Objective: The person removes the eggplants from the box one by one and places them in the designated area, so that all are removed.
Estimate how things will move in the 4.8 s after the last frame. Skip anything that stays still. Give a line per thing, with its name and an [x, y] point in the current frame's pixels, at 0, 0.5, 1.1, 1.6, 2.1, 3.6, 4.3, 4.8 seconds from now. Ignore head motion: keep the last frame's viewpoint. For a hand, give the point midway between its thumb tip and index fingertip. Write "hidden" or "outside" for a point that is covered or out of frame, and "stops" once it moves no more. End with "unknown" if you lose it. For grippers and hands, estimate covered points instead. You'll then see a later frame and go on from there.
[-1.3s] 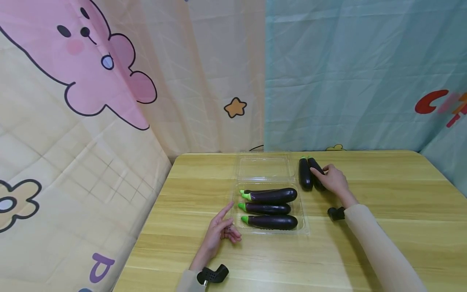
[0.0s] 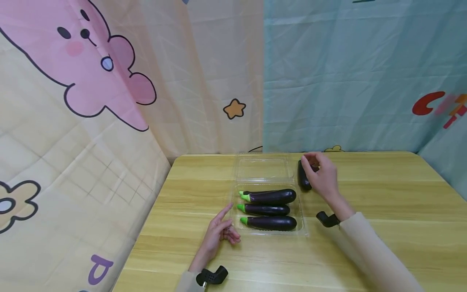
purple eggplant with green stem: [270, 196] [270, 196] [270, 196] [270, 196] [269, 197] [269, 196] [267, 188] [274, 177]
right hand: [302, 158] [280, 170] [264, 189] [264, 197] [265, 199] [264, 199] [263, 191] [271, 180]

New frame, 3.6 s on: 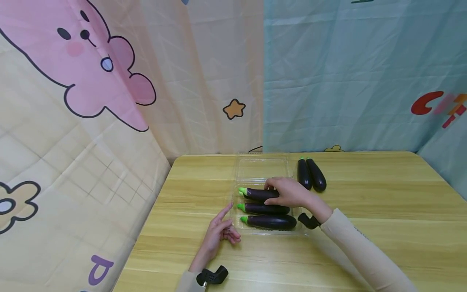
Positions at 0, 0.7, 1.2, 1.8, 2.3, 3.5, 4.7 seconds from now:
purple eggplant with green stem: [269, 195] [267, 187] [274, 177] [294, 168] [316, 163] [331, 171] [327, 174]
right hand: [264, 199] [263, 191] [271, 180] [293, 168] [314, 162] [331, 168] [326, 172]

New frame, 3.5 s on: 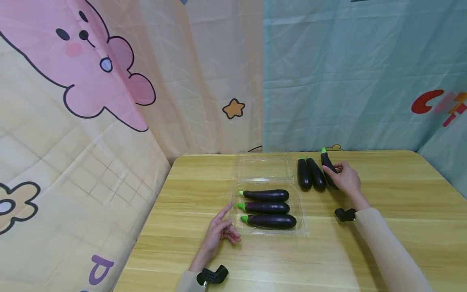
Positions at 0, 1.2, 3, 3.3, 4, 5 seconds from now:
right hand: [331, 167] [326, 171] [326, 174] [327, 174] [315, 163] [268, 196]

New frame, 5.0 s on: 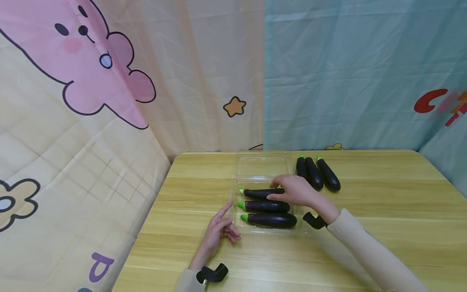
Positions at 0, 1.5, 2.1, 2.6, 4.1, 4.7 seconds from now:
purple eggplant with green stem: [265, 207] [264, 207] [265, 207] [263, 204] [265, 190] [273, 185]
right hand: [269, 195] [263, 208] [262, 208] [261, 204] [264, 193] [270, 187]

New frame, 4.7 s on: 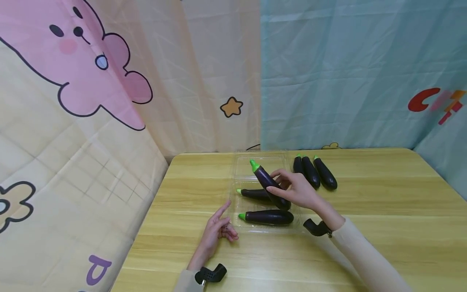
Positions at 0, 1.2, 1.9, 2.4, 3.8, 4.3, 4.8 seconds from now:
purple eggplant with green stem: [271, 185] [310, 189] [316, 211] [316, 214] [315, 214] [312, 203] [312, 203]
right hand: [268, 186] [310, 186] [311, 205] [312, 207] [312, 202] [301, 196] [279, 201]

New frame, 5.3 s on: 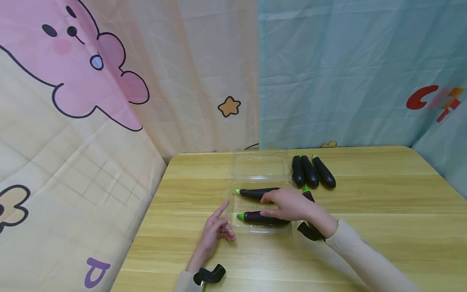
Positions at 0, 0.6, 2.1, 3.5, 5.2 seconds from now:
purple eggplant with green stem: [266, 218] [266, 218] [265, 218] [269, 199] [332, 210]
right hand: [261, 210] [257, 216] [261, 219] [264, 200] [329, 205]

